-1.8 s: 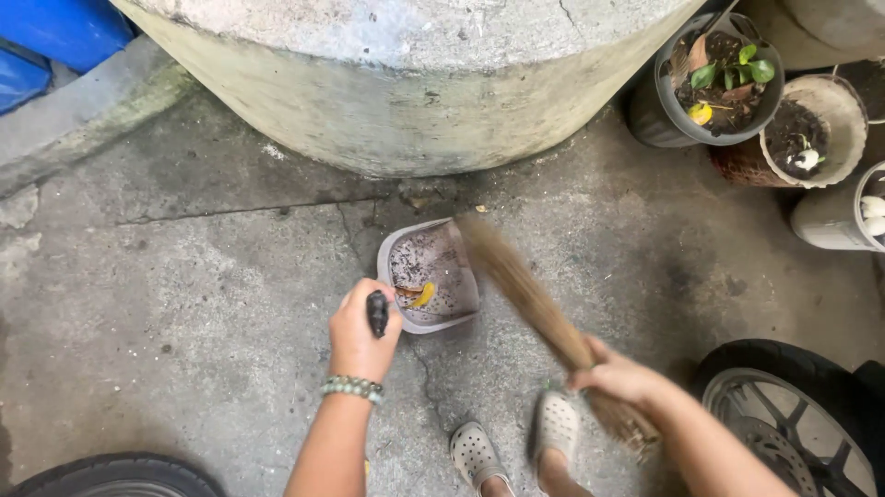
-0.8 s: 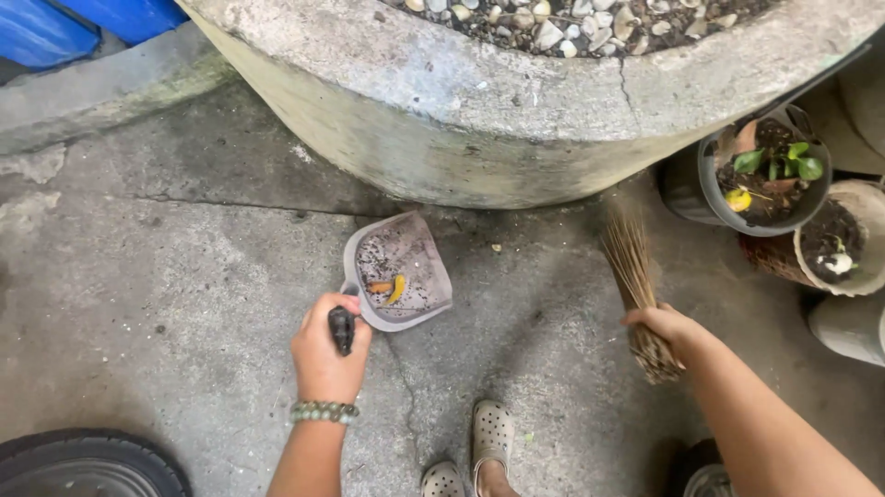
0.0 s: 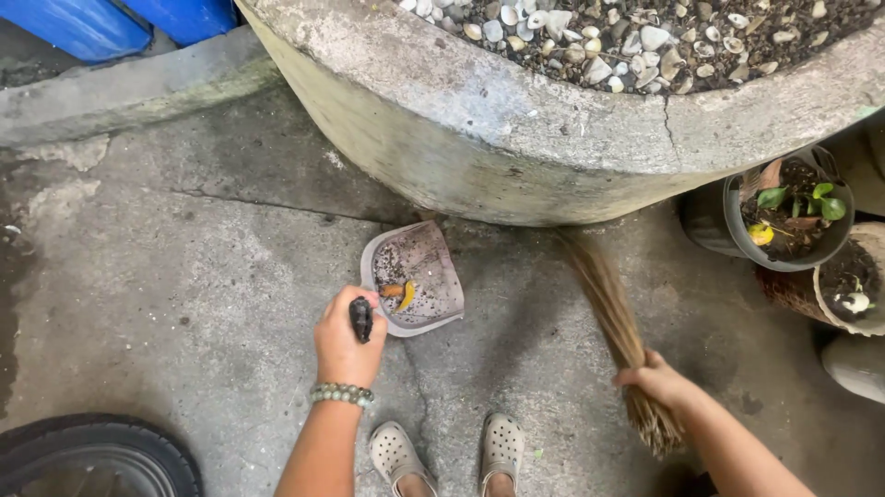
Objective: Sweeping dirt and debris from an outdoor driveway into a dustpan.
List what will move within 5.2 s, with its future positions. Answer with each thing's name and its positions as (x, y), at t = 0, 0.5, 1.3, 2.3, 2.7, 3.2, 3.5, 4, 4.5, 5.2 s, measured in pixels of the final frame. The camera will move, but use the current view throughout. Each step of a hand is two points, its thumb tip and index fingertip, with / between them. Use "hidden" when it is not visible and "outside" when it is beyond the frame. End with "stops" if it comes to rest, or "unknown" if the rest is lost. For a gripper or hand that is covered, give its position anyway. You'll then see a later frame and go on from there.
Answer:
pink long-handled dustpan: (412, 279) (356, 267) (329, 284) (293, 252) (258, 232) (249, 246) (219, 281) (168, 301) (140, 317) (101, 331)
brown stick broom: (622, 338) (434, 355) (417, 383) (470, 332) (467, 250) (440, 317) (424, 317) (351, 317) (327, 339) (306, 325)
left hand: (376, 314)/(368, 301) (359, 311)/(351, 297) (329, 344)/(320, 324) (261, 284)/(252, 270) (240, 266)/(230, 251) (225, 290)/(214, 277) (208, 329)/(197, 316) (145, 358)/(132, 348) (141, 364)/(122, 354) (106, 381)/(86, 372)
right hand: (612, 381)/(626, 348) (435, 410)/(455, 354) (413, 442)/(439, 387) (470, 382)/(491, 340) (444, 273)/(453, 287) (445, 364)/(458, 312) (403, 353)/(427, 342) (363, 369)/(375, 306) (339, 379)/(347, 336) (316, 359)/(325, 318)

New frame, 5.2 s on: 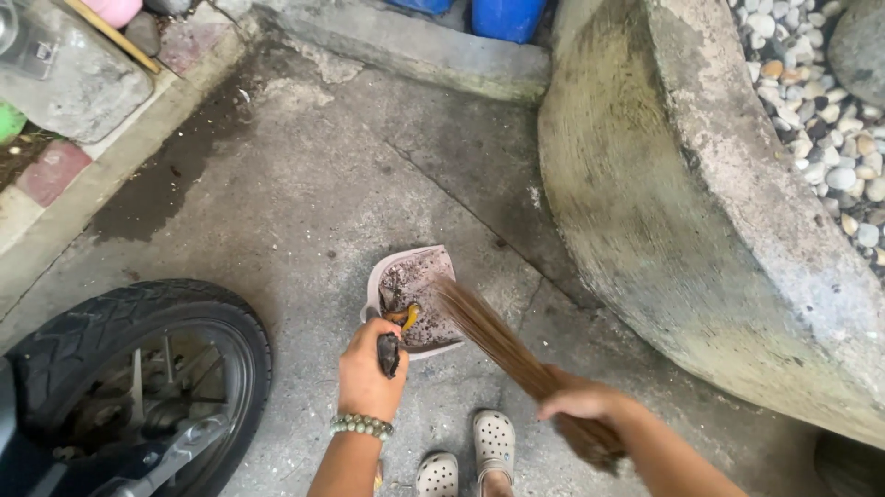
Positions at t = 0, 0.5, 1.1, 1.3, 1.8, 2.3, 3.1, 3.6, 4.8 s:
pink long-handled dustpan: (416, 300) (400, 287) (388, 309) (388, 309) (378, 310) (379, 309) (441, 322) (469, 333) (397, 234)
brown stick broom: (526, 370) (513, 321) (553, 345) (506, 379) (532, 360) (570, 330) (615, 404) (574, 421) (516, 262)
left hand: (399, 347)/(391, 331) (388, 330)/(378, 315) (379, 353)/(370, 337) (385, 351)/(375, 334) (374, 364)/(362, 345) (353, 359)/(346, 344) (414, 365)/(412, 353) (426, 381)/(425, 368) (370, 292)/(359, 282)
right hand: (539, 419)/(535, 369) (514, 362)/(536, 330) (540, 385)/(562, 363) (516, 433)/(519, 379) (517, 395)/(528, 388) (561, 378)/(578, 346) (598, 438)/(614, 418) (575, 478)/(585, 420) (525, 314)/(541, 299)

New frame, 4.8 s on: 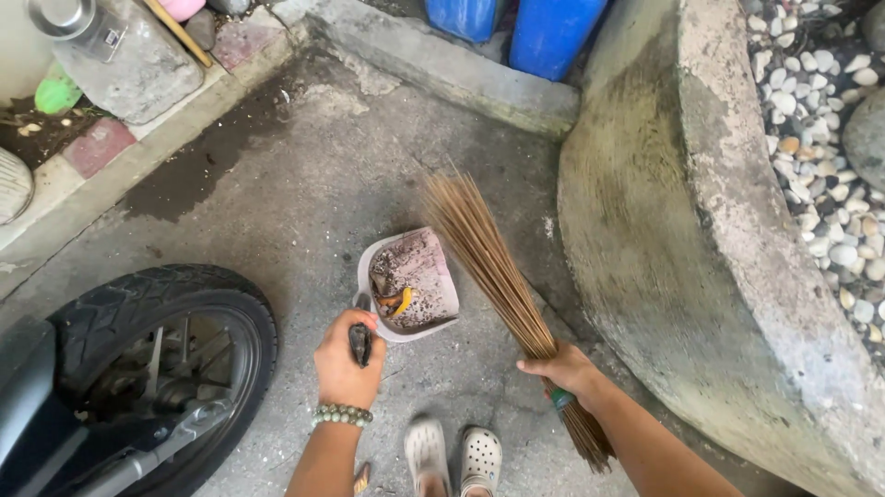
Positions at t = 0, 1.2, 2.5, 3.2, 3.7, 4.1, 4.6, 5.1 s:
pink long-handled dustpan: (409, 283) (379, 119) (389, 51) (381, 40) (377, 33) (357, 29) outside outside
brown stick broom: (519, 315) (526, 216) (513, 177) (519, 156) (488, 135) (521, 156) (439, 134) (493, 125)
left hand: (375, 335)/(367, 325) (349, 143)/(343, 130) (371, 82)/(362, 65) (364, 74)/(355, 59) (363, 71)/(356, 55) (331, 60)/(322, 43) (290, 13)/outside outside
right hand: (521, 369)/(538, 354) (516, 246)/(538, 226) (516, 194)/(525, 213) (519, 173)/(526, 168) (484, 159)/(506, 135) (506, 167)/(523, 167) (430, 156)/(454, 142) (470, 133)/(480, 152)

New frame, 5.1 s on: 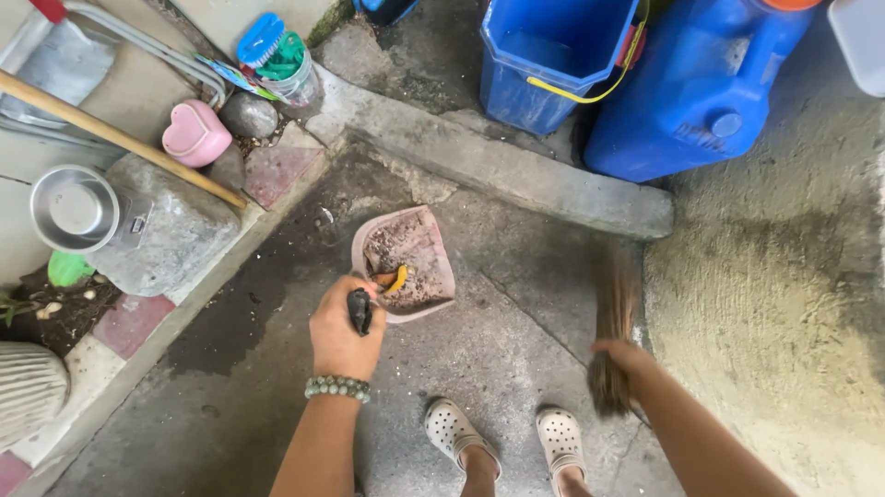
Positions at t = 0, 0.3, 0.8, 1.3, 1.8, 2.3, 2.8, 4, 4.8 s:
pink long-handled dustpan: (404, 262) (406, 250) (345, 270) (266, 258) (185, 252) (132, 196) (111, 184) (128, 305) (85, 446)
brown stick broom: (614, 331) (510, 303) (570, 324) (399, 327) (361, 298) (342, 158) (322, 179) (297, 267) (197, 314)
left hand: (374, 305)/(366, 294) (380, 285)/(371, 272) (306, 319)/(295, 312) (243, 319)/(229, 306) (165, 308)/(148, 301) (132, 255)/(112, 251) (116, 243)/(91, 238) (163, 353)/(142, 357) (132, 468)/(115, 479)
right hand: (589, 348)/(595, 356) (491, 337)/(522, 319) (551, 353)/(576, 333) (403, 367)/(411, 322) (352, 325)/(375, 301) (339, 192)/(359, 182) (337, 210)/(334, 180) (322, 281)/(312, 256) (211, 312)/(212, 301)

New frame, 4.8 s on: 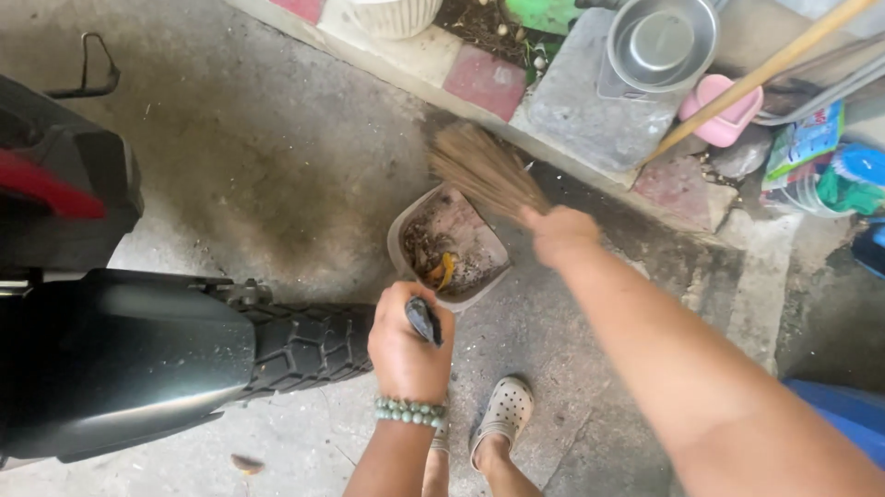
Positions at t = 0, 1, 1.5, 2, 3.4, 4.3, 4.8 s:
pink long-handled dustpan: (447, 248) (414, 265) (435, 253) (484, 253) (458, 261) (446, 279) (443, 314)
brown stick broom: (523, 204) (469, 230) (617, 293) (624, 343) (591, 273) (584, 261) (611, 305)
left hand: (437, 306)/(427, 299) (426, 310)/(412, 300) (454, 327)/(440, 314) (510, 331)/(497, 312) (467, 328)/(458, 315) (467, 340)/(454, 333) (457, 371)/(442, 356)
right hand: (532, 224)/(537, 212) (505, 255)/(473, 237) (657, 347)/(634, 292) (643, 397)/(632, 334) (619, 340)/(601, 265) (590, 312)/(589, 252) (619, 361)/(621, 296)

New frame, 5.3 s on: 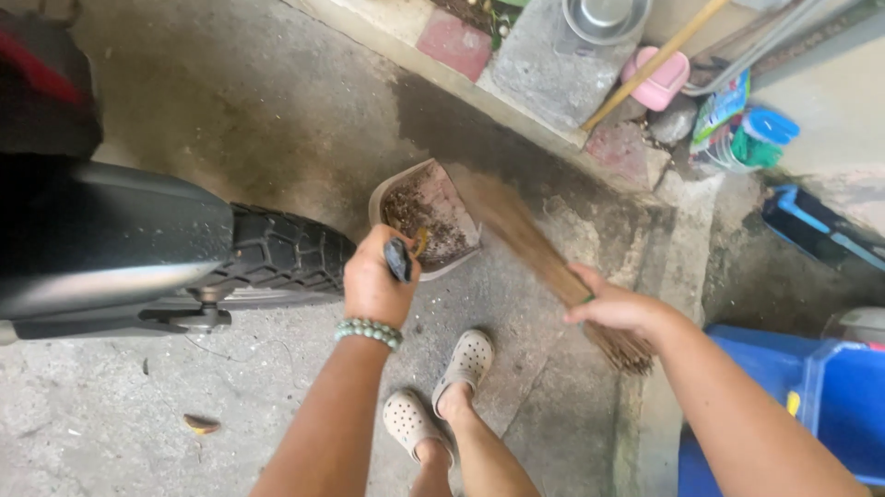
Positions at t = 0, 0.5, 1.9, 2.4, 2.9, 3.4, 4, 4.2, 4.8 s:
pink long-handled dustpan: (425, 221) (417, 239) (364, 274) (350, 267) (376, 287) (365, 293) (364, 281) (364, 290) (313, 297)
brown stick broom: (553, 271) (508, 301) (499, 304) (457, 225) (573, 257) (490, 322) (490, 316) (562, 283) (454, 343)
left hand: (413, 256)/(402, 240) (417, 276)/(405, 257) (382, 322)/(365, 306) (367, 320)/(351, 312) (366, 346)/(357, 341) (366, 347)/(355, 337) (382, 336)/(368, 326) (347, 358)/(335, 349) (317, 364)/(304, 358)
right hand: (567, 328)/(565, 270) (518, 352)/(525, 298) (533, 349)/(513, 292) (481, 277)/(467, 218) (595, 320)/(596, 261) (531, 383)/(513, 313) (523, 374)/(511, 312) (579, 340)/(590, 278) (485, 407)/(484, 335)

